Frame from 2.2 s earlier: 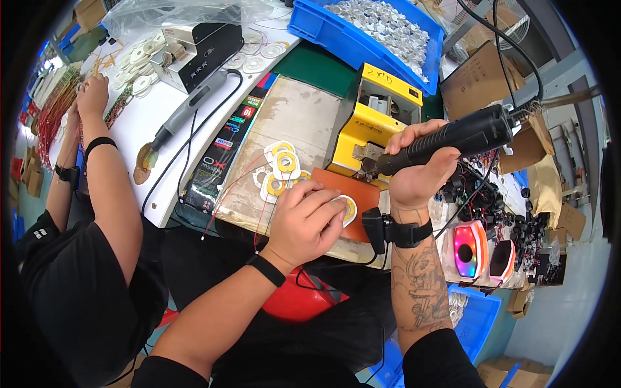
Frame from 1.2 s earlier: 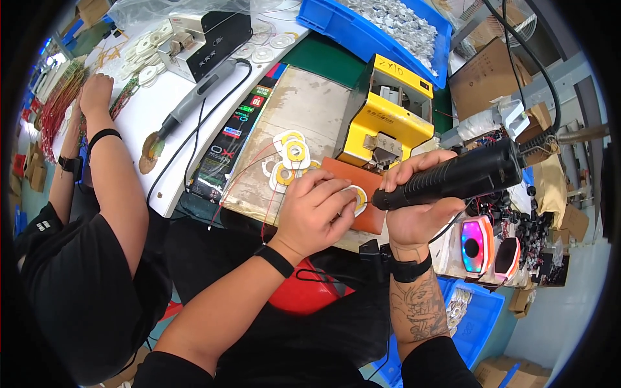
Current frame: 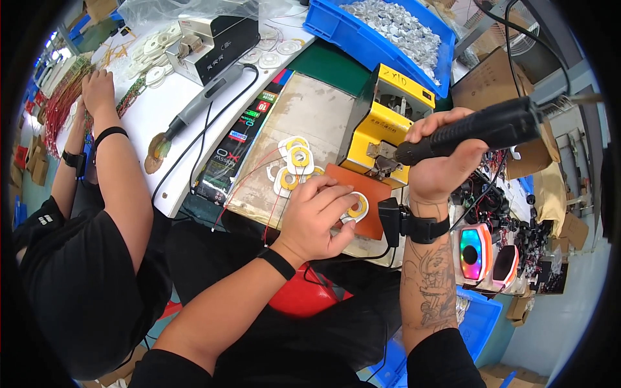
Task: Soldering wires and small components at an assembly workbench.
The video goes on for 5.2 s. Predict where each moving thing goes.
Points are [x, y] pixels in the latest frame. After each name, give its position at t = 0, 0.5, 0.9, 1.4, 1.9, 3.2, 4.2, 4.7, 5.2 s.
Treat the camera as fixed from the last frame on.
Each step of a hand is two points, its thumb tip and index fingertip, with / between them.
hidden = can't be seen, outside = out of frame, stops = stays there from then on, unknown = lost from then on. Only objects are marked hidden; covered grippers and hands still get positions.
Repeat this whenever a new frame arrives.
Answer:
black electric screwdriver: [468, 132] [454, 146] [442, 182] [438, 185] [426, 181] [466, 247] [454, 247] stops
right hand: [486, 155]/[449, 116] [463, 161]/[436, 130] [456, 217]/[415, 166] [443, 218]/[411, 165] [414, 212]/[395, 166] [420, 271]/[431, 255] [410, 271]/[421, 256] stops

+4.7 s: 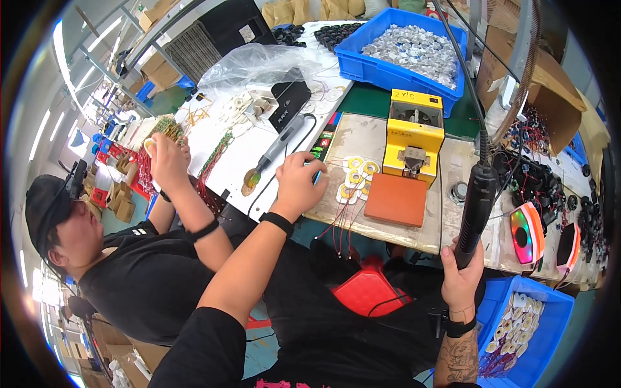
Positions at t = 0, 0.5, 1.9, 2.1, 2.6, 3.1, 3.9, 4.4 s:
black electric screwdriver: [475, 213] [473, 215] [468, 215] [471, 217] [464, 212] [466, 208] [433, 167] [433, 167]
bunch of white and yellow wired discs: [356, 179] [356, 179] [356, 179] [356, 179] [356, 179] [355, 181] [365, 235] [384, 255]
left hand: [322, 181]/[321, 169] [322, 173]/[316, 169] [323, 177]/[321, 160] [321, 173]/[317, 164] [354, 209]/[333, 202] [343, 205]/[335, 209] [346, 247]/[356, 256] [372, 274]/[386, 275]
right hand: [444, 247]/[456, 238] [443, 247]/[455, 238] [440, 248]/[453, 237] [442, 249]/[455, 239] [434, 248]/[447, 236] [435, 241]/[448, 228] [342, 293]/[346, 287] [367, 291]/[370, 283]

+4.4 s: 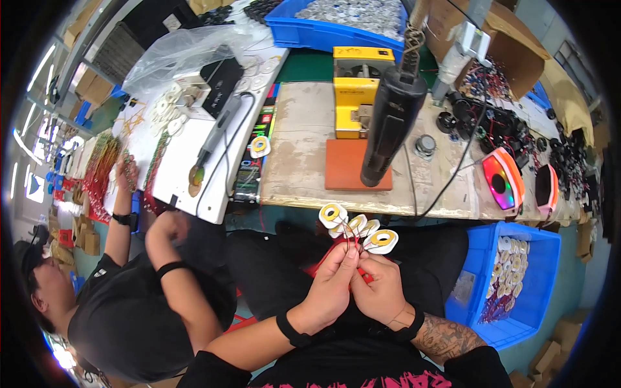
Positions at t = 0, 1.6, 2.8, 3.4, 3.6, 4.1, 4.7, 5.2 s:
black electric screwdriver: [390, 124] [390, 124] [390, 124] [439, 136] [503, 157] [514, 168] [509, 179] [494, 177]
bunch of white and yellow wired discs: [357, 228] [486, 292] hidden hidden hidden hidden hidden hidden
small round metal speaker: [425, 146] [425, 146] [425, 146] [425, 146] [425, 146] [410, 154] [384, 168] [282, 196]
white and yellow wired disc: [259, 146] [259, 146] [273, 158] [271, 168] stops
left hand: [350, 252]/[364, 250] [297, 243]/[301, 245] [282, 169]/[270, 163] [274, 176]/[266, 168] [274, 177]/[265, 163] [420, 152]/[423, 133] [392, 185]/[382, 153] [286, 208]/[277, 186]
right hand: [349, 271]/[349, 261] [477, 308]/[480, 311] [467, 204]/[471, 194] [420, 144]/[431, 128] [477, 175]/[488, 157] [472, 212]/[484, 173] [474, 209]/[481, 176] [461, 210]/[468, 181]

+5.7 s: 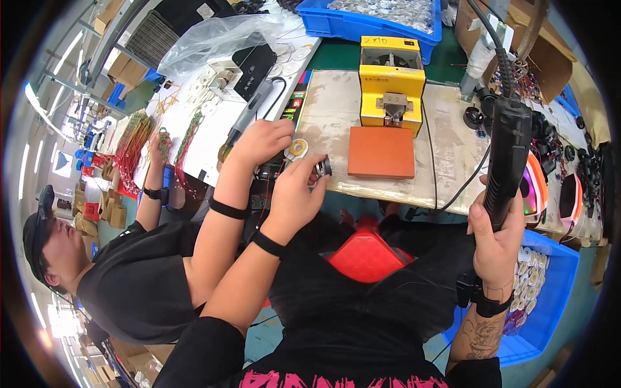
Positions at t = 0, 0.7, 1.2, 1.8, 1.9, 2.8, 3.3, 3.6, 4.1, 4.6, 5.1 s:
black electric screwdriver: [506, 163] [502, 162] [499, 167] [503, 167] [504, 166] [484, 84] [434, 63] [441, 76] [425, 83] [430, 91] [430, 61]
small round metal speaker: [322, 168] [315, 110] [349, 103] [337, 122] stops
white and yellow wired disc: [297, 149] [297, 149] [297, 149] [297, 149] [297, 149] [303, 156] [355, 144] [367, 145] stops
left hand: [324, 178]/[321, 158] [319, 122]/[312, 106] [341, 104]/[338, 97] [307, 119]/[302, 109] [292, 131]/[287, 123] [311, 169]/[306, 161] [359, 162]/[356, 149] [374, 164]/[374, 152] [375, 164]/[374, 152] [376, 165]/[375, 153] [371, 167]/[374, 152]
right hand: [472, 205]/[488, 170] [470, 206]/[486, 172] [466, 207]/[482, 177] [465, 206]/[480, 178] [464, 204]/[479, 176] [501, 103]/[444, 83] [433, 68]/[400, 68] [455, 83]/[405, 77] [436, 91]/[388, 91] [439, 98]/[394, 96] [438, 65]/[400, 65]

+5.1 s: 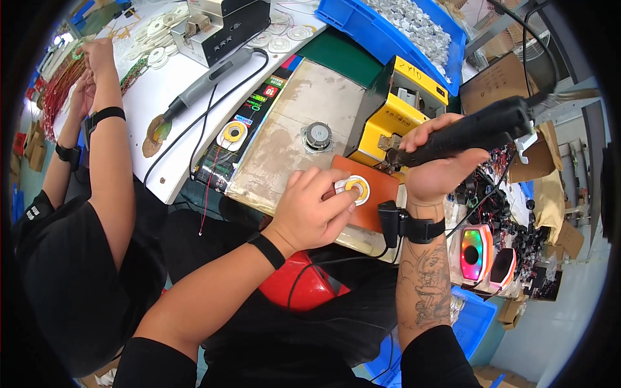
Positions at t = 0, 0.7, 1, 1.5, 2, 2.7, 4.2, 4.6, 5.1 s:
black electric screwdriver: [466, 131] [469, 135] [477, 142] [461, 86] [507, 93] [475, 133] [442, 164] [439, 161] [429, 155]
left hand: [346, 208]/[356, 194] [346, 205]/[357, 191] [347, 206]/[357, 192] [347, 208]/[353, 195] [346, 208]/[358, 193] [346, 207]/[359, 191] [350, 204]/[350, 176] stops
right hand: [497, 164]/[439, 120] [495, 164]/[441, 123] [511, 170]/[449, 125] [516, 106]/[433, 57] [510, 71]/[487, 74] [505, 159]/[446, 116] [479, 203]/[407, 148] [474, 199]/[406, 147] [444, 190]/[391, 141]

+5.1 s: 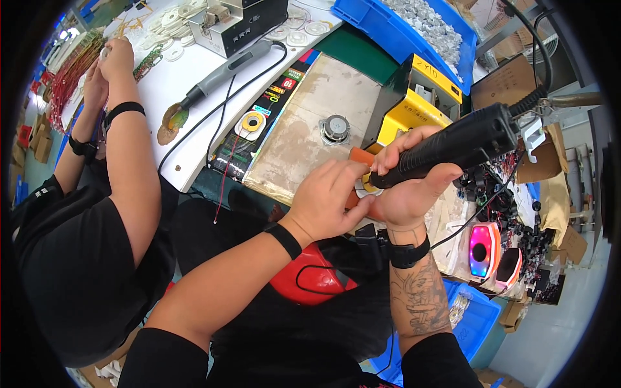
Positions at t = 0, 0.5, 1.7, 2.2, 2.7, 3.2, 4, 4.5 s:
black electric screwdriver: [446, 148] [502, 222] [498, 140] [479, 130] [497, 135] [544, 136] [486, 138] [483, 147]
white and yellow wired disc: [371, 181] [320, 159] [316, 170] stops
white and yellow wired disc: [251, 124] [251, 124] [300, 168] [376, 190] stops
left hand: [364, 198]/[365, 167] [327, 180]/[314, 157] [296, 187]/[295, 172] [365, 209]/[377, 195] stops
right hand: [462, 181]/[410, 135] [527, 260]/[481, 193] [514, 162]/[468, 122] [497, 149]/[455, 117] [532, 161]/[476, 114] [566, 145]/[533, 112] [496, 152]/[465, 120] [502, 162]/[461, 133]

